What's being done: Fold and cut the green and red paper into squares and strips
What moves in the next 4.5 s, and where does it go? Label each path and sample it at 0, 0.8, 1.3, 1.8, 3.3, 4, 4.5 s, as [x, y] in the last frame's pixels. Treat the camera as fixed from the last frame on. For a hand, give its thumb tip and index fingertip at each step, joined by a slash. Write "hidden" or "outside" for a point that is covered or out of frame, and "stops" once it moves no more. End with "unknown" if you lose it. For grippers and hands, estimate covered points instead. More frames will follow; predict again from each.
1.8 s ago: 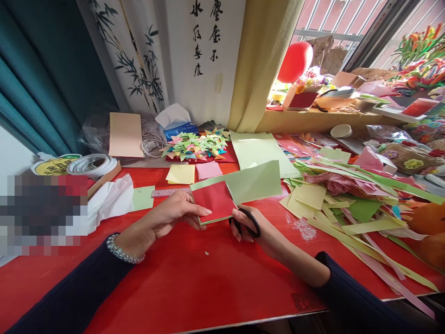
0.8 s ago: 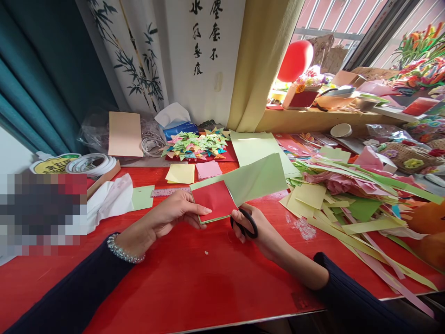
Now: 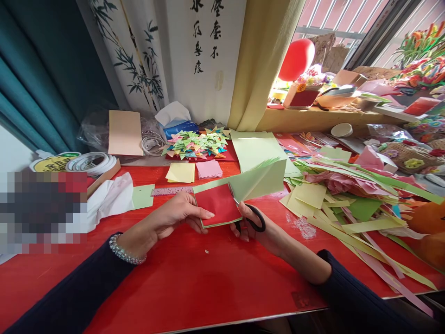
red paper square: [217, 204] [217, 204] [218, 206] [219, 208] [222, 211] [222, 211] [224, 214]
stack of green paper squares: [213, 185] [213, 184] [213, 186] [215, 189] [216, 192] stops
left hand: [215, 217]/[203, 221] [216, 216]/[204, 220] [216, 218]/[203, 221] [217, 221]/[207, 226] [221, 224]/[210, 230] stops
right hand: [239, 202]/[235, 220] [232, 209]/[237, 217] [236, 205]/[239, 220] [238, 203]/[239, 216] [238, 202]/[234, 209] [235, 208]/[237, 218] [236, 207]/[237, 215]

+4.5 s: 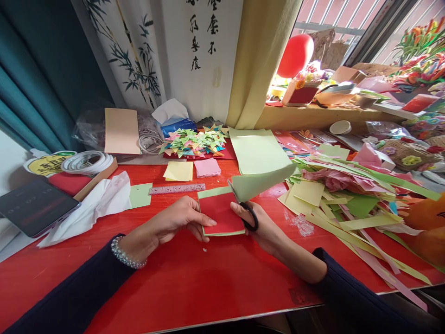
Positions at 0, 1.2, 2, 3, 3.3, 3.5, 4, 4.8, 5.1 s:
black-handled scissors: [243, 209] [241, 211] [267, 194] [264, 193] [259, 196] [263, 193] [238, 212] stops
red paper square: [221, 212] [209, 241] [221, 192] [223, 195] [217, 202] [209, 193] [198, 182] stops
stack of green paper squares: [216, 192] [218, 213] [243, 182] [245, 186] [240, 192] [232, 185] [219, 172] stops
stack of long green paper pieces: [262, 182] [268, 193] stops
left hand: [219, 225]/[206, 229] [199, 245]/[203, 247] [223, 204]/[217, 211] [225, 211]/[223, 210] [225, 209]/[228, 203] [218, 200]/[217, 201] [205, 189]/[204, 191] stops
right hand: [233, 205]/[234, 213] [227, 227]/[231, 212] [244, 195]/[254, 191] [242, 199]/[249, 183] [237, 203]/[243, 186] [243, 196]/[243, 186] [226, 222]/[220, 212] [226, 221]/[222, 215] [225, 220]/[227, 221]

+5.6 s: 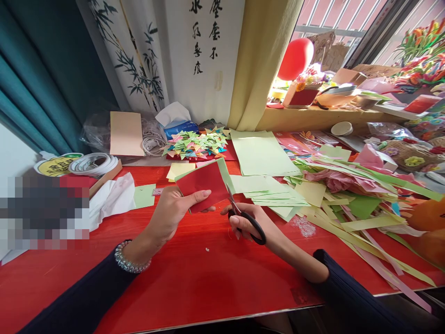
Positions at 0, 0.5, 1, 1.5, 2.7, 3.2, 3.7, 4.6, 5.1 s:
red paper square: [204, 186] [204, 187] [205, 188] [207, 191] [208, 193] [210, 196] [209, 195] [212, 201] [212, 201]
stack of green paper squares: [225, 176] [226, 177] [226, 178] [226, 181] [227, 183] [228, 186] [227, 186] [214, 205] [214, 205]
left hand: [211, 192]/[211, 200] [212, 194]/[212, 202] [213, 194]/[213, 202] [215, 196]/[212, 208] [214, 199]/[213, 211] [217, 200]/[217, 213] [217, 199]/[214, 213] [220, 204]/[220, 218] [220, 205]/[221, 218]
right hand: [228, 217]/[224, 218] [227, 220]/[226, 218] [226, 217]/[226, 222] [226, 218]/[226, 220] [225, 216]/[230, 227] [226, 216]/[232, 226] [225, 217]/[231, 226] [227, 214]/[236, 227] [226, 214]/[227, 211]

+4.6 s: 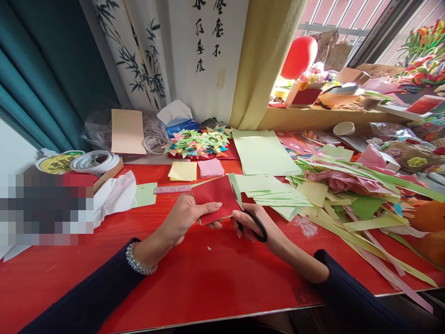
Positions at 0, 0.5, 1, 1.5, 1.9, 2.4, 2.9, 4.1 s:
red paper square: [215, 199] [214, 200] [215, 201] [218, 203] [218, 204] stops
left hand: [223, 203]/[223, 217] [223, 204]/[223, 217] [224, 204]/[224, 220] [225, 207]/[225, 225] [226, 209]/[225, 226] [227, 209]/[229, 225] [228, 210]/[230, 226] [226, 211]/[227, 224]
right hand: [230, 213]/[239, 226] [229, 213]/[229, 210] [231, 211]/[239, 184] [232, 209]/[240, 185] [232, 209]/[239, 186] [231, 210]/[241, 184] [231, 211]/[228, 197] [230, 213]/[230, 218]

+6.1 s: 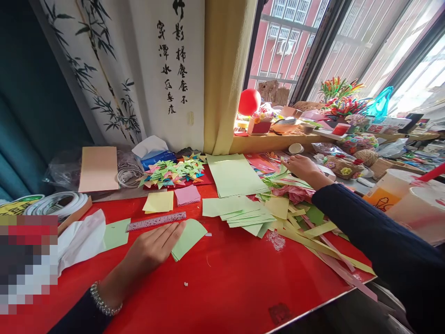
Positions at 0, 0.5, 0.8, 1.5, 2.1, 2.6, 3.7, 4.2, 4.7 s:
black-handled scissors: [289, 166] [293, 168] [294, 169] [266, 158] [201, 271] stops
red paper square: hidden hidden hidden [176, 218] [174, 217] [190, 220] [183, 250] stops
stack of green paper squares: [188, 238] [188, 239] [188, 238] [182, 232] [180, 232] [173, 226] [184, 217] stops
left hand: [171, 235]/[189, 225] [170, 235]/[188, 225] [171, 234]/[188, 224] [181, 221]/[181, 233] [180, 220]/[178, 234] [183, 223]/[185, 223] [178, 219]/[178, 225] [175, 223]/[173, 223] [177, 225]/[176, 229]
right hand: [285, 171]/[284, 165] [292, 168]/[289, 164] [292, 168]/[292, 163] [263, 167]/[263, 156] [190, 244]/[205, 252] [200, 221]/[207, 229] [199, 216]/[195, 223] [198, 217]/[190, 217] [196, 218]/[193, 225]

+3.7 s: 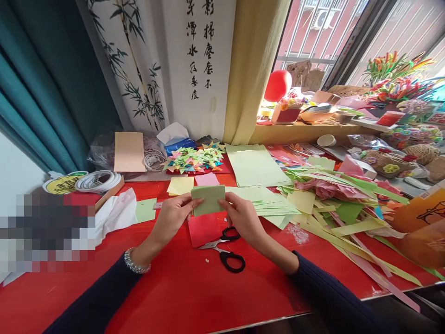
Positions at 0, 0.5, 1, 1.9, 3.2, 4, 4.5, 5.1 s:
stack of green paper squares: [208, 199] [203, 200] [204, 201] [205, 194] [207, 198] [148, 183] [155, 186] [158, 185]
left hand: [203, 200]/[202, 206] [197, 205]/[196, 205] [199, 207]/[198, 210] [196, 194]/[194, 192] [195, 198]/[195, 200] [140, 181]/[139, 185] [151, 184]/[149, 187] [194, 203]/[195, 202]
right hand: [222, 200]/[218, 206] [219, 201]/[211, 201] [217, 202]/[214, 209] [220, 196]/[218, 203] [220, 198]/[227, 209] [211, 212]/[207, 214] [209, 215]/[205, 220] [252, 232]/[243, 233]

